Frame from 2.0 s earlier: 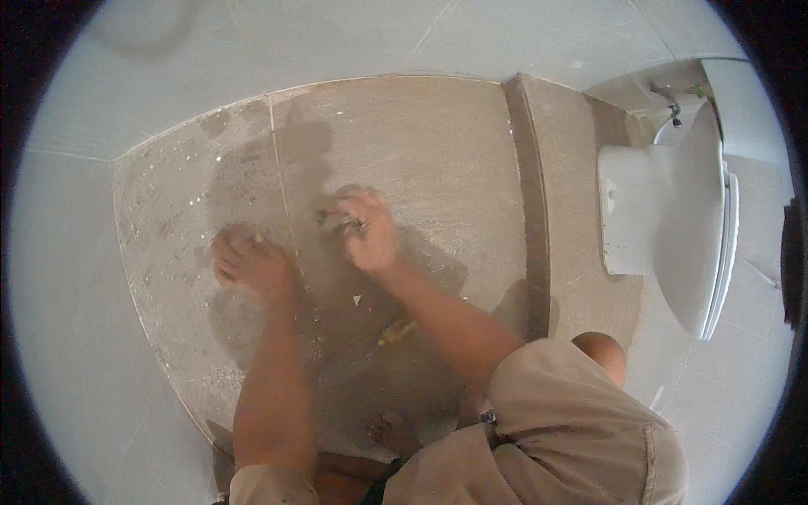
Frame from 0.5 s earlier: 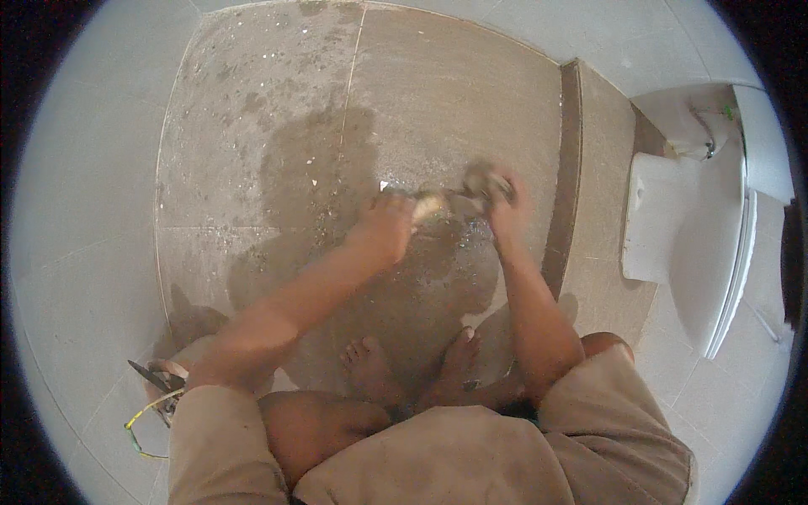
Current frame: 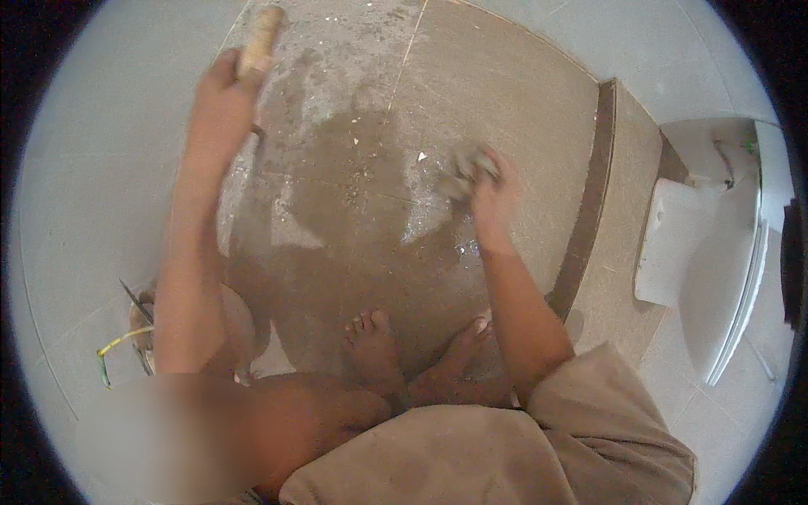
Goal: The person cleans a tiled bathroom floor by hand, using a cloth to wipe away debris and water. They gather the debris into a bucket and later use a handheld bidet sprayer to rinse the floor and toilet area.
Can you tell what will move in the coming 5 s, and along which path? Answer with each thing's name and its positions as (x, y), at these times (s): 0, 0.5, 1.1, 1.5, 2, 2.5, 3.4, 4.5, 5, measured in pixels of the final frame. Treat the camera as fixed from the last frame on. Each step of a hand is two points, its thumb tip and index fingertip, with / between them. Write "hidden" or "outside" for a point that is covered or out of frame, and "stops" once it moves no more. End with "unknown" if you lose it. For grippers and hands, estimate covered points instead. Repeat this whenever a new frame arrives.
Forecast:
grey cleaning cloth: (465, 174) (384, 193) (274, 232) (304, 231) (348, 230) (397, 230) (389, 93) outside outside
wooden-handled trowel: (252, 82) (166, 171) (140, 159) (159, 165) (185, 107) (237, 123) (239, 162) stops
left hand: (262, 66)/(246, 54) (176, 67)/(182, 64) (126, 117)/(125, 111) (157, 114)/(148, 123) (202, 104)/(190, 111) (251, 137)/(234, 133) (314, 98)/(294, 77) (317, 102)/(294, 86) (318, 107)/(295, 92)
right hand: (483, 181)/(489, 157) (398, 224)/(385, 207) (253, 253)/(246, 248) (266, 178)/(263, 172) (313, 198)/(304, 193) (413, 254)/(386, 248) (411, 105)/(411, 75) outside outside

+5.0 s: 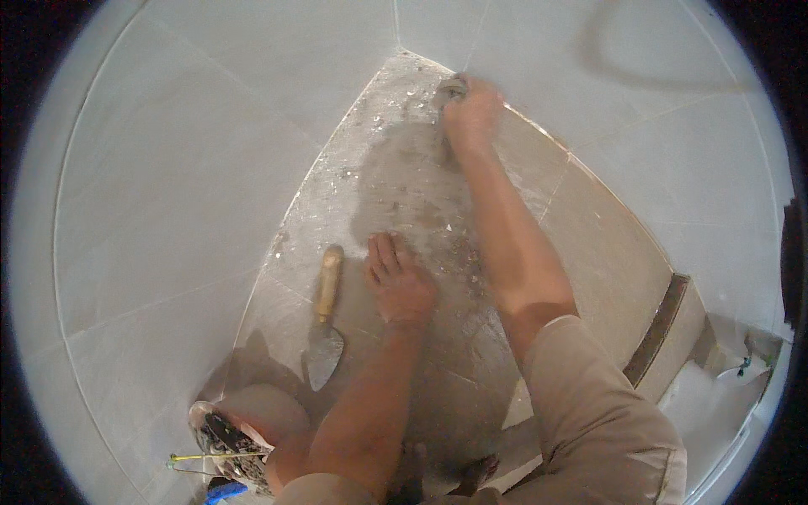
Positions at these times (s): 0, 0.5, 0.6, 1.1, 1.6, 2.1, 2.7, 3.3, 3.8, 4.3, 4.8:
grey cleaning cloth: (451, 90) (424, 71) (405, 65) (393, 66) (362, 133) (341, 144) (288, 237) (322, 182) (322, 169) (367, 109) (352, 146)
left hand: (414, 263)/(392, 236) (419, 267)/(394, 238) (418, 268)/(393, 238) (421, 264)/(400, 236) (419, 265)/(396, 236) (425, 261)/(403, 233) (432, 254)/(403, 231) (442, 261)/(413, 232) (430, 259)/(407, 234) stops
right hand: (462, 99)/(462, 81) (425, 81)/(429, 62) (415, 74)/(418, 52) (397, 76)/(399, 66) (374, 122)/(364, 105) (357, 152)/(336, 134) (304, 241)/(300, 237) (332, 193)/(323, 180) (339, 169)/(330, 159) (386, 106)/(369, 92) (366, 155)/(344, 148)

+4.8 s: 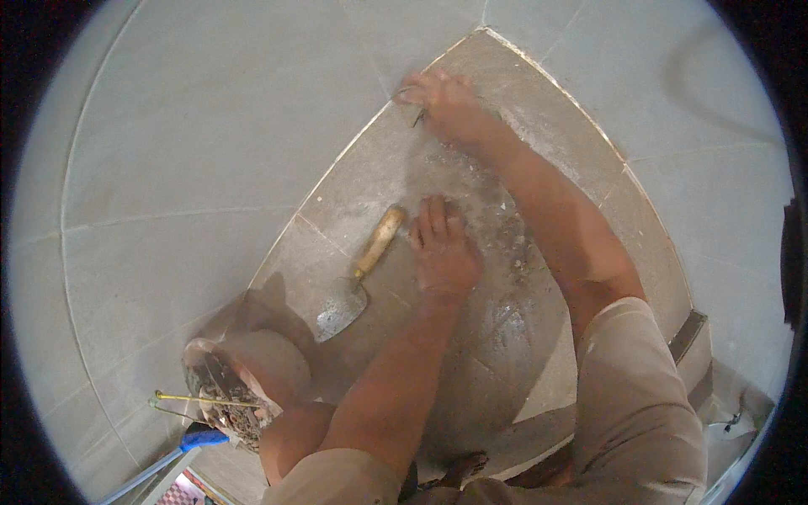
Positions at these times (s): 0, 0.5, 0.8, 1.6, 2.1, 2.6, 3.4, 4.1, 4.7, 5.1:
grey cleaning cloth: (414, 106) (496, 103) (466, 107) (460, 106) (528, 146) (436, 176) (514, 171) (580, 249) (549, 215) (546, 282)
left hand: (466, 235)/(449, 203) (462, 233)/(444, 205) (463, 231)/(445, 202) (468, 232)/(451, 200) (460, 231)/(442, 199) (451, 225)/(425, 195) (463, 224)/(450, 185) (487, 255)/(497, 224) (498, 245)/(507, 214) (458, 296)/(468, 262)
right hand: (427, 118)/(406, 106) (511, 112)/(491, 79) (477, 119)/(453, 95) (469, 115)/(450, 94) (544, 154)/(528, 127) (452, 171)/(428, 157) (524, 186)/(515, 160) (567, 252)/(579, 230) (554, 215)/(558, 189) (559, 286)/(571, 261)

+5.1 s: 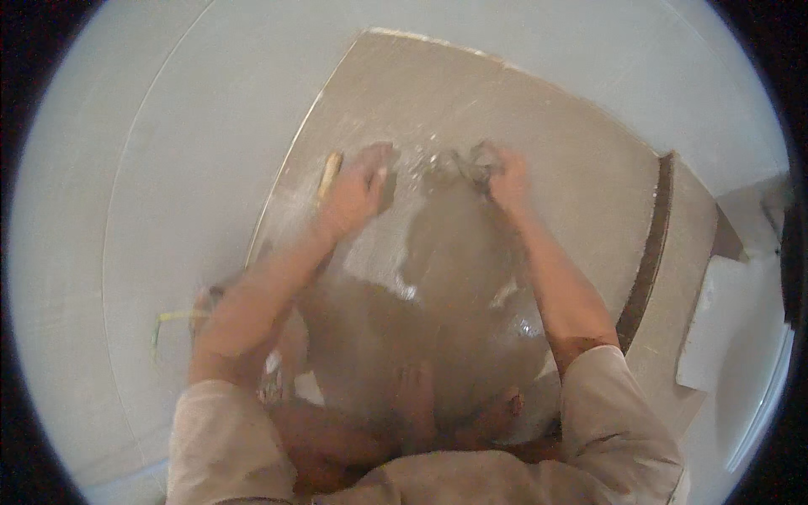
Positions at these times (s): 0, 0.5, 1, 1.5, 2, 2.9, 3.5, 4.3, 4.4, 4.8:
grey cleaning cloth: (477, 167) (566, 260) stops
wooden-handled trowel: (326, 187) (326, 187) (357, 221) (533, 265) (510, 232) (528, 272) (406, 250) (298, 366) (363, 315) (480, 148)
bucket of rubble with yellow wire handle: (268, 347) (268, 347) (246, 341) (238, 345) (230, 339) (228, 330) stops
left hand: (383, 174)/(385, 152) (186, 350)/(167, 335) (178, 334)/(156, 320) (174, 346)/(165, 363) (127, 353)/(132, 375) (392, 253)/(367, 223) (399, 195)/(396, 161) (426, 329)/(406, 289) (411, 323)/(386, 288) (400, 319)/(357, 295)
right hand: (495, 170)/(491, 144) (401, 198)/(386, 171) (382, 213)/(383, 201) (522, 274)/(527, 269) (520, 237)/(529, 222) (511, 280)/(515, 275) (411, 261)/(419, 255) (336, 375)/(349, 337) (387, 340)/(404, 309) (493, 154)/(500, 159)

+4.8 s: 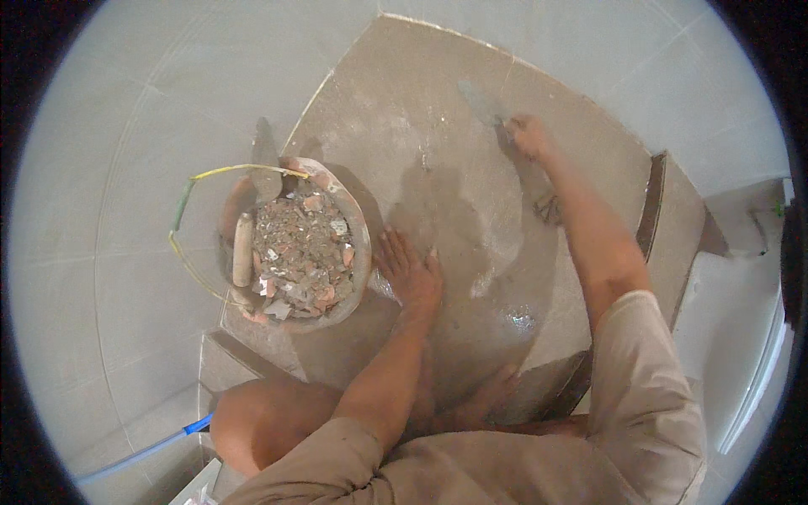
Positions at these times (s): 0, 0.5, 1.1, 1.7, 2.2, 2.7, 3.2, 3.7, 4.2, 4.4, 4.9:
wooden-handled trowel: (496, 119) (487, 213) (443, 269) (392, 257) (485, 274) (481, 309) (490, 340) (499, 294) (481, 256) (456, 238) (485, 246)
left hand: (431, 253)/(397, 230) (428, 241)/(398, 220) (431, 242)/(416, 210) (320, 204)/(297, 144) (283, 274)/(288, 245) (399, 287)/(396, 269) (400, 292)/(396, 275) (394, 293)/(390, 274) (410, 303)/(402, 270) (401, 301)/(383, 265) (415, 278)/(389, 241)
right hand: (505, 125)/(508, 131) (493, 217)/(494, 209) (447, 283)/(449, 276) (411, 278)/(415, 261) (481, 289)/(491, 279) (484, 326)/(488, 320) (494, 349)/(501, 332) (499, 310)/(499, 307) (477, 262)/(480, 264) (464, 248)/(468, 250) (485, 260)/(488, 261)

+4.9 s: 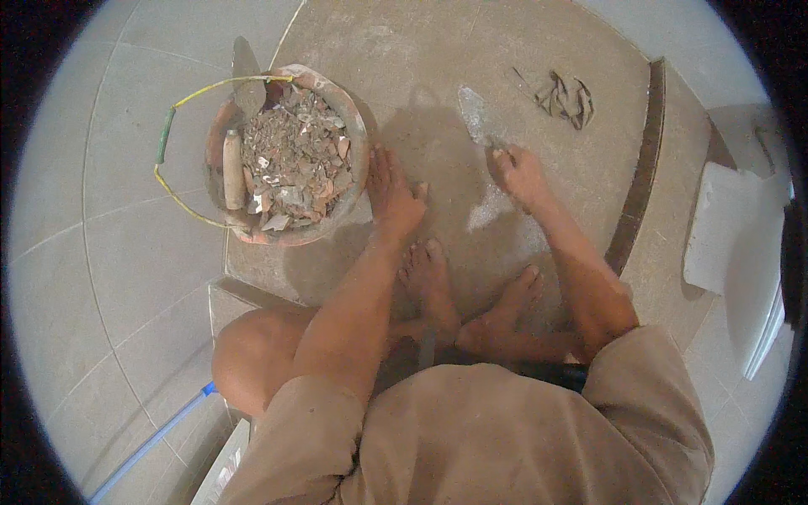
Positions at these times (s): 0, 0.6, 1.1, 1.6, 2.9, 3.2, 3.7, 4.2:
grey cleaning cloth: (564, 100) (564, 100) (564, 100) (564, 100) (564, 100) (564, 100) (547, 98) (539, 66)
wooden-handled trowel: (487, 141) (423, 188) (373, 164) (546, 215) (281, 180) (275, 179) (271, 184) (271, 184)
left hand: (419, 184)/(387, 148) (412, 155)/(390, 129) (236, 133)/(223, 94) (190, 191)/(197, 161) (211, 153)/(212, 132) (258, 150)/(251, 144) (406, 181)/(399, 142) (416, 186)/(420, 162)
right hand: (489, 156)/(492, 159) (417, 192)/(418, 193) (397, 186)/(393, 162) (539, 227)/(542, 222) (298, 187)/(296, 168) (402, 122)/(402, 103) (546, 103)/(560, 84) (548, 70)/(549, 67)

